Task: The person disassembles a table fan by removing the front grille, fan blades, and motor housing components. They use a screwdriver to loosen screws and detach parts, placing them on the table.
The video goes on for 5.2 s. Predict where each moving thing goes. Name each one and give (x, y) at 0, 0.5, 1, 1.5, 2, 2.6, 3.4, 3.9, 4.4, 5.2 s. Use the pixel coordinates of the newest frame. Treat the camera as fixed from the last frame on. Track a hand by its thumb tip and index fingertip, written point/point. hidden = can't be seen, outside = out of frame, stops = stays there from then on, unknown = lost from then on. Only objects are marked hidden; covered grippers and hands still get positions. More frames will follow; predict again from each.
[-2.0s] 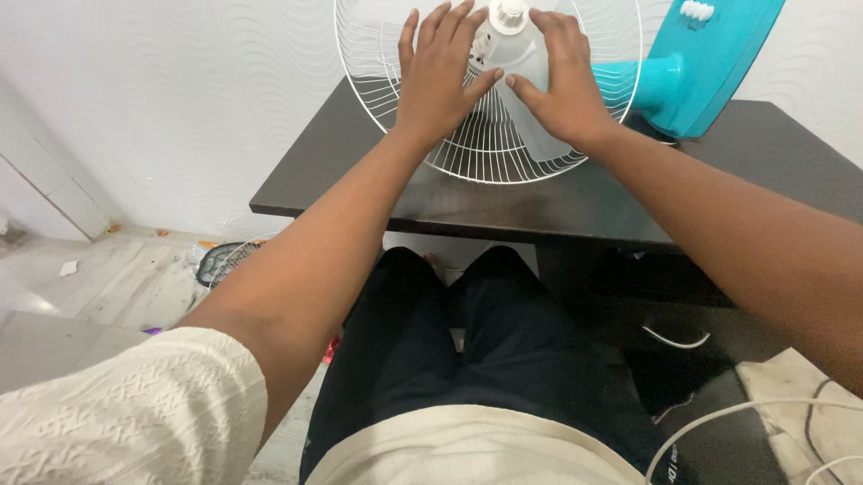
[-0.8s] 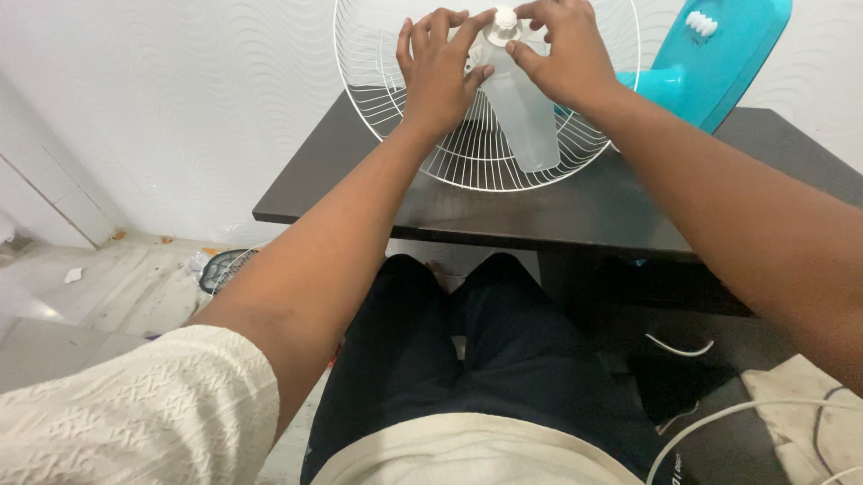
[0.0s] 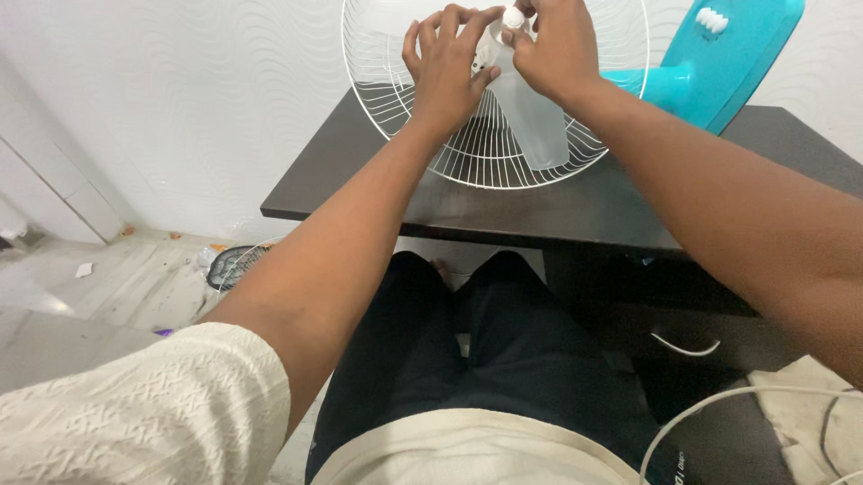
white blade cap nut: (512, 20) (516, 22) (506, 22) (498, 20) (500, 18) (494, 21) (497, 14) stops
left hand: (495, 75)/(499, 14) (518, 75)/outside (504, 72)/(497, 22) (512, 101)/(469, 16) (514, 103)/(472, 15) (458, 61)/(476, 6) (534, 81)/outside (522, 81)/outside (516, 83)/outside (532, 77)/outside
right hand: (511, 37)/(517, 19) (519, 67)/(519, 5) (528, 47)/(525, 11) (500, 30)/(516, 18) (495, 29)/(518, 8) (489, 31)/(515, 10) (492, 24)/(517, 13) (496, 23)/(510, 5) (498, 33)/(507, 11) (493, 20)/(518, 16)

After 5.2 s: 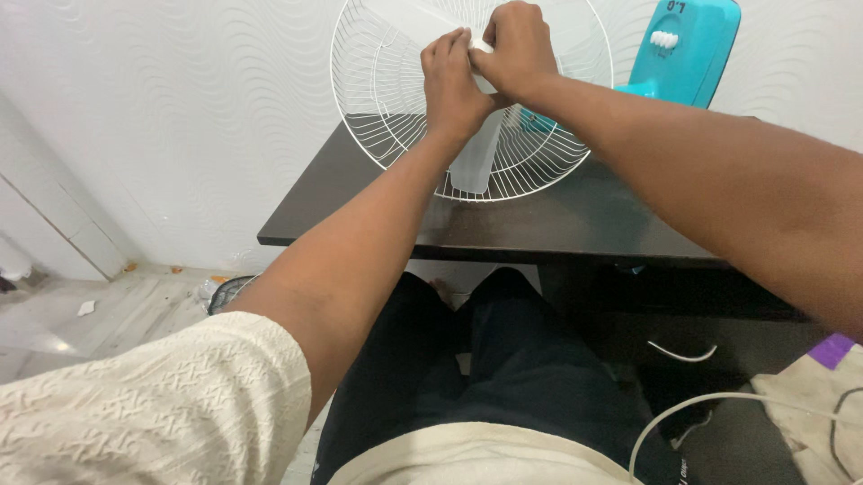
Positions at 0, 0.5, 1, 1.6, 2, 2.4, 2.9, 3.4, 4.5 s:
translucent three-blade fan propeller: (481, 73) (479, 73) (465, 66) (461, 60) (471, 66) (466, 68) (467, 73) stops
left hand: (513, 100)/(465, 31) (507, 116)/(454, 41) (451, 88)/(450, 57) (444, 81)/(449, 75) (466, 97)/(458, 82) (490, 98)/(457, 29) (488, 97)/(457, 38) (486, 102)/(463, 42) (483, 105)/(451, 42)
right hand: (474, 50)/(496, 46) (473, 59)/(483, 36) (468, 52)/(489, 37) (473, 42)/(489, 42) (470, 55)/(503, 55) (467, 48)/(487, 39) (470, 70)/(499, 36) (473, 76)/(485, 47) (472, 80)/(493, 59)

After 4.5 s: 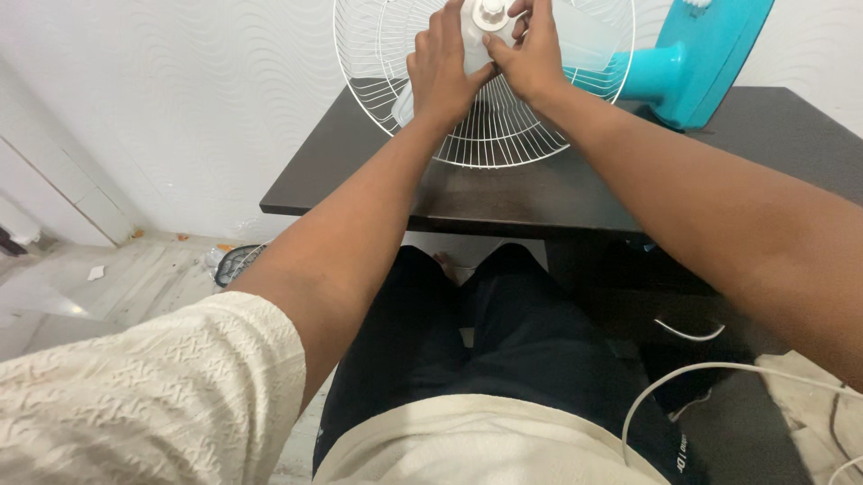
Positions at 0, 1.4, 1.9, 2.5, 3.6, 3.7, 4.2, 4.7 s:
right hand: (487, 40)/(510, 17) (487, 40)/(507, 3) (487, 37)/(515, 25) (486, 43)/(508, 5) (486, 42)/(507, 6) (486, 41)/(510, 9) (487, 41)/(510, 5) (487, 42)/outside

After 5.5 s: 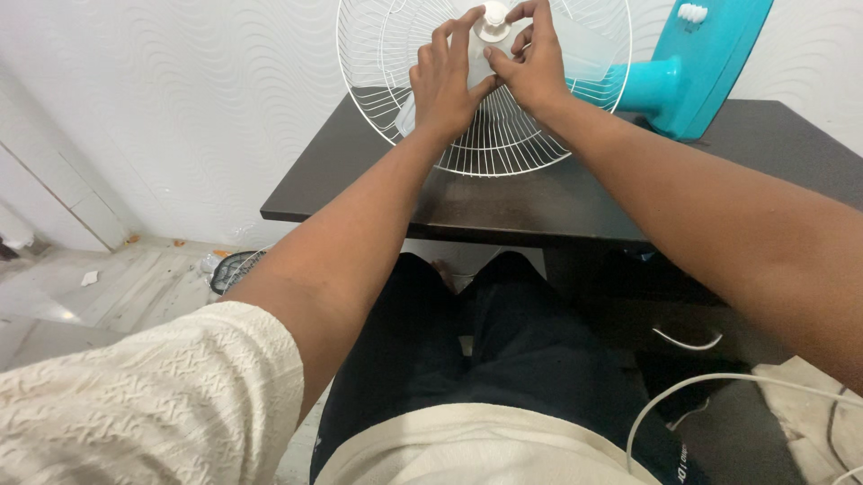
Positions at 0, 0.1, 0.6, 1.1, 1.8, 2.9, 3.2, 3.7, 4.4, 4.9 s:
translucent three-blade fan propeller: (485, 47) (483, 47) (484, 48) (484, 46) (485, 48) (483, 47) (484, 47) (486, 44) (492, 30) (491, 29)
left hand: (500, 83)/(475, 13) (502, 83)/(471, 14) (500, 85)/(474, 13) (501, 84)/(475, 12) (503, 84)/(477, 16) (502, 85)/(475, 16) (498, 86)/(477, 11) (504, 83)/(485, 7) (478, 38)/(483, 5) (486, 37)/(480, 3)
right hand: (489, 55)/(511, 20) (488, 54)/(513, 22) (488, 56)/(513, 21) (489, 57)/(510, 16) (489, 57)/(512, 20) (489, 56)/(510, 21) (489, 56)/(510, 14) (492, 49)/(512, 5) (500, 34)/(520, 9) (502, 32)/(510, 25)

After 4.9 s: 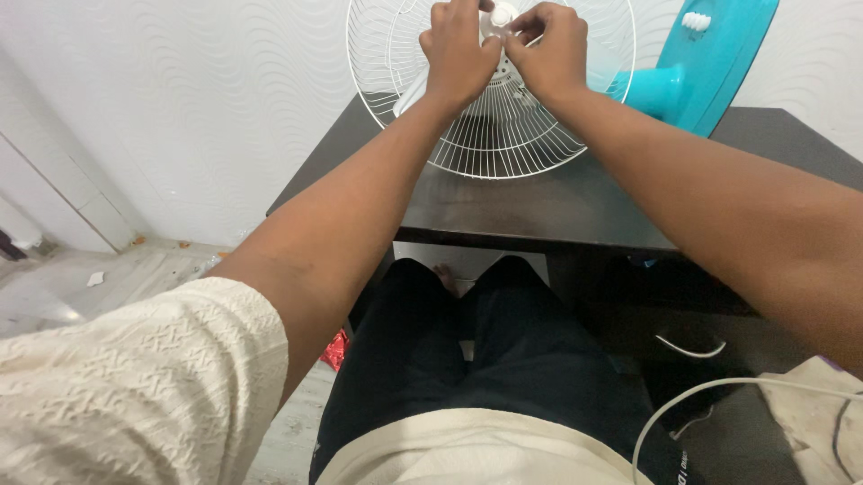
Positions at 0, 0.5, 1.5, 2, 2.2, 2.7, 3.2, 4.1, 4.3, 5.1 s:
white blade cap nut: (503, 16) (505, 17) (505, 7) (549, 90) (515, 143) (522, 136) (573, 89) hidden hidden hidden
translucent three-blade fan propeller: (498, 34) (498, 33) (489, 26) (495, 38) (503, 45) (510, 31) (521, 38) (840, 115) outside (835, 179)
teal table fan with white rear grille: (546, 84) (546, 84) (546, 84) (546, 84) (548, 91) (543, 92) (561, 95) stops
left hand: (492, 42)/(487, 8) (498, 45)/outside (486, 42)/outside (494, 16)/(477, 27) (498, 23)/(476, 35) (505, 4)/(495, 24) (511, 34)/(500, 48) (560, 113)/(560, 107) (566, 140)/(563, 132) (567, 188)/(565, 174)
right hand: (509, 37)/(517, 30) (510, 36)/(518, 18) (505, 19)/(524, 10) (557, 101)/(541, 76) (519, 153)/(499, 148) (526, 147)/(496, 131) (563, 51)/(545, 69) unknown

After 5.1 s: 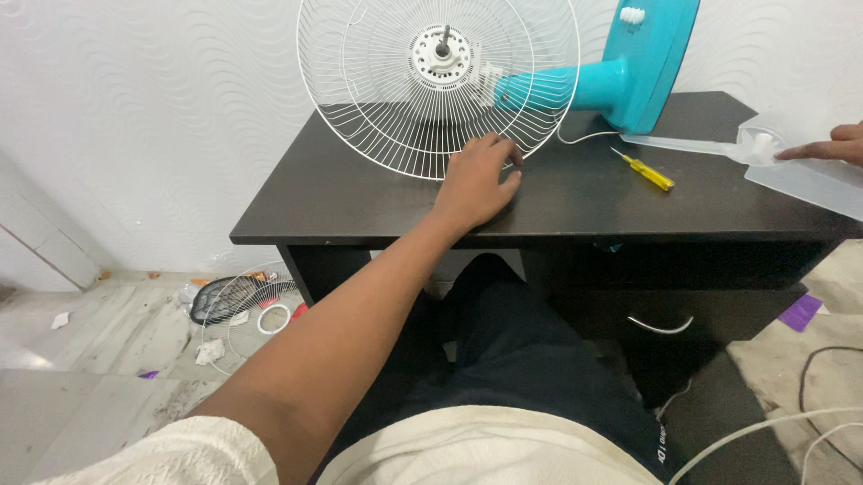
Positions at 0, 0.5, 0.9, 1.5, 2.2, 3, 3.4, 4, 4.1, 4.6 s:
white blade cap nut: hidden (797, 137) (755, 147) (769, 144) (661, 132) (649, 135) (642, 137) hidden hidden hidden
translucent three-blade fan propeller: (759, 145) (767, 143) (742, 145) stops
teal table fan with white rear grille: (499, 89) (497, 88) (488, 93) (469, 101) (465, 95) (464, 85) stops
white grille lock nut: (441, 53) (441, 53) (441, 53) (441, 53) (441, 53) (400, 55) stops
left hand: (517, 178)/(514, 164) (492, 173)/(502, 165) (456, 172)/(463, 173) (451, 191)/(455, 191) (476, 186)/(480, 183) (408, 74)/(386, 45) (407, 72)/(392, 30) (407, 82)/(390, 38) stops
right hand: (811, 174)/(759, 161) (771, 165)/(747, 135) (739, 173)/(719, 152) (766, 173)/(728, 151) (657, 130)/(662, 115) (522, 78)/(529, 75) (416, 130)/(426, 64) (437, 149)/(424, 63) stops

